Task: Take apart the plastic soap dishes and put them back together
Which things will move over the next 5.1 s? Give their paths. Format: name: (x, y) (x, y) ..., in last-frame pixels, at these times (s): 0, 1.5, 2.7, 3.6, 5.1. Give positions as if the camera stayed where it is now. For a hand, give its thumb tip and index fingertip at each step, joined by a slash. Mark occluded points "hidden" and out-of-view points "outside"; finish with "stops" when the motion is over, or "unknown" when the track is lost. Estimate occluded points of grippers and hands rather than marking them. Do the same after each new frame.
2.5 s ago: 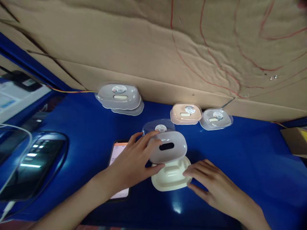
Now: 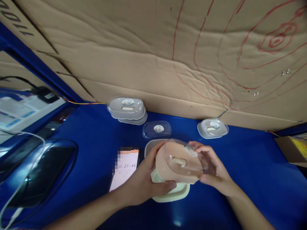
peach slotted soap dish shell: (178, 164) (205, 159) (196, 149) stops
cream soap dish base: (179, 162) (186, 186) (194, 184) (202, 181) (212, 176)
clear lid with sticker: (185, 157) (186, 129) stops
gray slotted soap dish shell: (213, 130) (213, 130) (213, 130) (213, 130) (185, 175)
cream soap dish base: (211, 129) (211, 129) (211, 129) (211, 129) (185, 173)
clear lid with sticker: (214, 127) (214, 127) (214, 127) (214, 127) (212, 147)
left hand: (175, 183)/(168, 143) (173, 190)/(180, 163) (174, 197)/(182, 190) (171, 179)/(172, 153) (178, 205)/(175, 154)
right hand: (200, 177)/(196, 152) (208, 171)/(205, 146) (200, 186)/(197, 166) (204, 185)/(194, 175) (208, 165)/(212, 139)

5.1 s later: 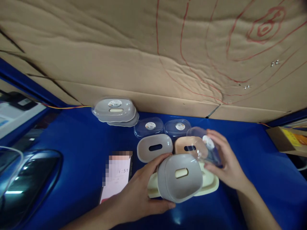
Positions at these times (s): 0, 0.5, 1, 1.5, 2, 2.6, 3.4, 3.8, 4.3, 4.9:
gray slotted soap dish shell: (180, 177) (181, 179) (182, 180) (183, 178) (232, 147) (221, 151) (220, 142) stops
cream soap dish base: (181, 173) (182, 175) (183, 177) (183, 175) (181, 182) (182, 186) (202, 178) (236, 186) (229, 168) (230, 168)
clear lid with sticker: (205, 146) (208, 132) stops
left hand: (173, 208)/(169, 156) (173, 211)/(170, 157) (175, 215)/(170, 156) (175, 212)/(169, 155) (175, 216)/(172, 160) (176, 221)/(174, 161) (172, 206)/(171, 155) (160, 172)/(157, 147) (160, 169)/(156, 146) (154, 156)/(157, 148)
right hand: (202, 163)/(206, 136) (207, 141)/(211, 131) (191, 214)/(185, 157) (192, 217)/(183, 158) (232, 159)/(236, 141) (220, 161)/(219, 141) (210, 199)/(207, 172) (235, 201)/(237, 184) (229, 183)/(222, 175) (177, 200)/(175, 204)

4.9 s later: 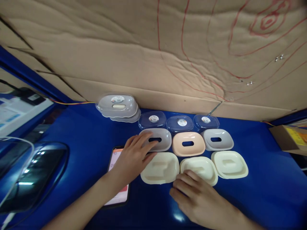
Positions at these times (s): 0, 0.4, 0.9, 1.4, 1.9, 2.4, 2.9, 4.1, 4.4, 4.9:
gray slotted soap dish shell: (155, 140) (157, 146) (161, 154) (160, 161) (159, 164) (162, 156) stops
cream soap dish base: (160, 168) (160, 168) (160, 168) (160, 168) (160, 168) (162, 156) (159, 156) (162, 159) stops
clear lid with sticker: (153, 119) (153, 119) (153, 119) (153, 119) (153, 119) (153, 119) (155, 121) (161, 153) stops
left hand: (154, 150)/(158, 143) (157, 156)/(159, 157) (158, 170)/(161, 174) (162, 176)/(163, 175) (158, 177)/(165, 177) (159, 171)/(166, 171) (156, 127)/(159, 113) (163, 170)/(166, 151) (162, 172)/(166, 151) (161, 169)/(167, 152)
right hand: (177, 192)/(174, 196) (182, 174)/(174, 172) (186, 162)/(179, 158) (184, 162)/(181, 163) (175, 181)/(172, 169) (179, 170)/(171, 165) (175, 175)/(167, 163) (189, 166)/(177, 163) (187, 167)/(177, 164) (180, 169)/(173, 162)

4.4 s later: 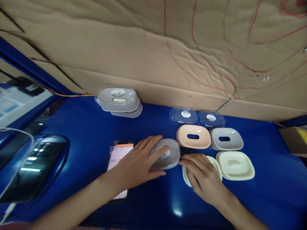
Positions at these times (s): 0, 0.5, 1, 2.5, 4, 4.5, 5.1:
gray slotted soap dish shell: (163, 155) (163, 155) (155, 127) (155, 117) stops
cream soap dish base: (163, 157) (163, 156) (155, 127) (155, 117) stops
clear lid with sticker: (163, 153) (163, 153) (155, 125) (156, 113) stops
peach slotted soap dish shell: (194, 137) (194, 137) (194, 137) (180, 156) (173, 163) (174, 155) (172, 151)
cream soap dish base: (203, 171) (203, 171) (205, 174) (180, 157) (173, 162) (174, 153) (172, 150)
clear lid with sticker: (184, 116) (184, 116) (184, 116) (184, 116) (189, 137) (177, 147) (173, 149)
left hand: (162, 170)/(167, 149) (162, 167)/(168, 150) (154, 134)/(159, 123) (166, 168)/(172, 149) (156, 176)/(167, 160) (161, 170)/(163, 143) (161, 164)/(165, 141)
right hand: (189, 167)/(179, 164) (182, 169)/(175, 161) (185, 165)/(181, 165) (186, 173)/(173, 169) (188, 147)/(190, 133) (185, 158)/(182, 143) (181, 165)/(177, 149)

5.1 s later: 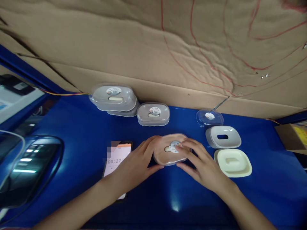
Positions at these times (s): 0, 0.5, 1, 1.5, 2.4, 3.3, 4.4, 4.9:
peach slotted soap dish shell: (171, 150) (171, 150) (184, 134) (185, 117) stops
cream soap dish base: (171, 149) (171, 149) (184, 134) (185, 117) stops
clear lid with sticker: (172, 148) (172, 147) (185, 132) (186, 114) stops
gray slotted soap dish shell: (224, 137) (224, 137) (224, 137) (224, 137) (224, 137) (214, 141) (174, 166) (176, 164)
cream soap dish base: (233, 163) (233, 163) (233, 163) (233, 163) (231, 163) (170, 175) (174, 164) (175, 162)
left hand: (160, 163)/(164, 140) (165, 164)/(163, 137) (162, 162)/(165, 136) (162, 165)/(168, 141) (162, 166)/(168, 155) (154, 195)/(176, 159) (161, 189)/(176, 151) (157, 175)/(174, 156)
right hand: (179, 163)/(175, 148) (180, 163)/(174, 147) (188, 145)/(189, 132) (186, 144)/(184, 134) (221, 151)/(223, 157) (211, 155)/(208, 136) (181, 182)/(174, 150) (206, 135)/(209, 119)

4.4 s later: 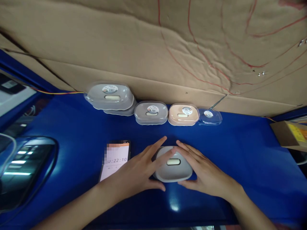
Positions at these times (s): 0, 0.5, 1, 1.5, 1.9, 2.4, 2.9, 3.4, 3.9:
gray slotted soap dish shell: (173, 164) (174, 163) (173, 159) (177, 170) (177, 172) (175, 170) (174, 159) (174, 166) (173, 169)
cream soap dish base: (173, 162) (174, 161) (173, 158) (178, 167) (178, 169) (176, 170) (174, 158) (174, 162) hidden
clear lid with sticker: (210, 116) (210, 117) (214, 131) (183, 164) (181, 167) (174, 166) (174, 156) (175, 158) (175, 156)
left hand: (160, 188)/(175, 150) (155, 174)/(173, 154) (158, 172)/(171, 147) (166, 192)/(163, 137) (169, 195)/(170, 145) (166, 188)/(168, 146) (169, 175)/(164, 138) (170, 186)/(168, 139) (159, 166)/(159, 144)
right hand: (180, 180)/(173, 148) (204, 133)/(207, 118) (209, 140)/(215, 122) (197, 186)/(183, 156) (189, 195)/(176, 158) (181, 192)/(171, 156) (180, 181)/(173, 149) (182, 188)/(180, 146) (184, 185)/(187, 148)

